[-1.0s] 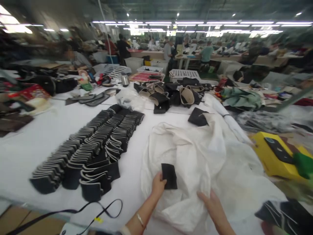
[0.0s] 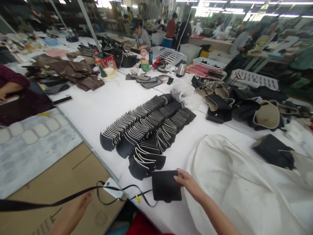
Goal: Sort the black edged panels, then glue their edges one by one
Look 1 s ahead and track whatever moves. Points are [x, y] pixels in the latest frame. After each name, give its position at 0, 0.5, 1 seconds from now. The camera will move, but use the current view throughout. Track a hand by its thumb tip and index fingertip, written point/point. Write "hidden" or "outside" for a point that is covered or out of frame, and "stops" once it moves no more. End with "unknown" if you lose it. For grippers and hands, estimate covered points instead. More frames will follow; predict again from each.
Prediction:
single black edged panel: [166, 185] [149, 175] [147, 170]
stack of black white-edged panels: [146, 163] [146, 163] [151, 155]
left hand: [91, 196]/[94, 195] [136, 167]/[149, 150] [139, 162]/[152, 140]
right hand: [174, 176]/[175, 178] [159, 181]/[162, 180] [158, 171]/[162, 171]

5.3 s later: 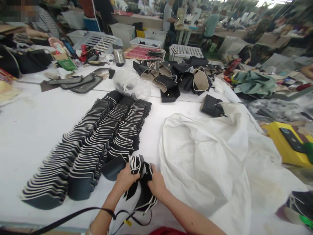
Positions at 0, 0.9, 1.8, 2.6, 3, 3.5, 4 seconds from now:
left hand: [138, 173]/[134, 165] [147, 184]/[130, 170] [144, 184]/[129, 170] [144, 185]/[131, 170] stops

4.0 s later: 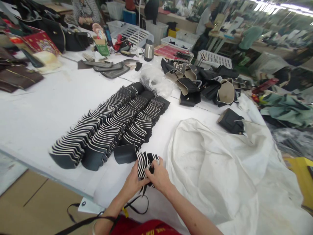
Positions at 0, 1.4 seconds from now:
left hand: [149, 176]/[139, 157] [144, 173]/[142, 161]
right hand: [146, 170]/[151, 168] [142, 164]/[150, 150]

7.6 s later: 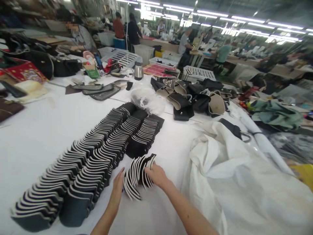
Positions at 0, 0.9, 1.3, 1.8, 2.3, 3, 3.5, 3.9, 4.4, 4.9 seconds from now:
stack of black white-edged panels: [139, 175] [138, 197] [140, 196] [139, 198] stops
left hand: [122, 171]/[124, 168] [140, 182]/[136, 173] [140, 183]/[136, 173] [140, 183]/[136, 173] [140, 183]/[136, 173] [139, 182]/[137, 173] stops
right hand: [146, 169]/[148, 166] [146, 183]/[144, 181] [153, 182]/[149, 176] [148, 187]/[143, 182] [150, 190]/[143, 188] [139, 196]/[142, 190] [137, 199]/[142, 190] [136, 202]/[141, 191] stops

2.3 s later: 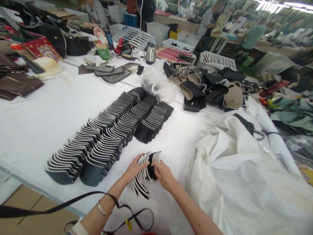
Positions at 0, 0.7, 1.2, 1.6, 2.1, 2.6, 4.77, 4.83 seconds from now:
stack of black white-edged panels: [146, 172] [145, 172] [145, 172] [145, 172] [145, 172] [146, 171] [180, 164] [187, 167]
right hand: [157, 168]/[150, 166] [146, 172]/[149, 167] [145, 174]/[149, 167] [143, 176]/[149, 168] [141, 177]/[147, 168] [142, 176]/[148, 168] [190, 164]/[188, 153] [200, 166]/[197, 156]

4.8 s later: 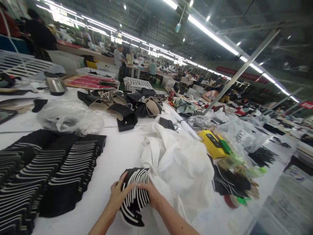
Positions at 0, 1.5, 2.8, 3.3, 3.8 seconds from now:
large white woven sack: [177, 168] [178, 161] outside [308, 195] [180, 189]
stack of black white-edged panels: [134, 195] [162, 170] outside hidden hidden
right hand: [138, 187]/[137, 175] [182, 175]/[185, 163] outside unknown

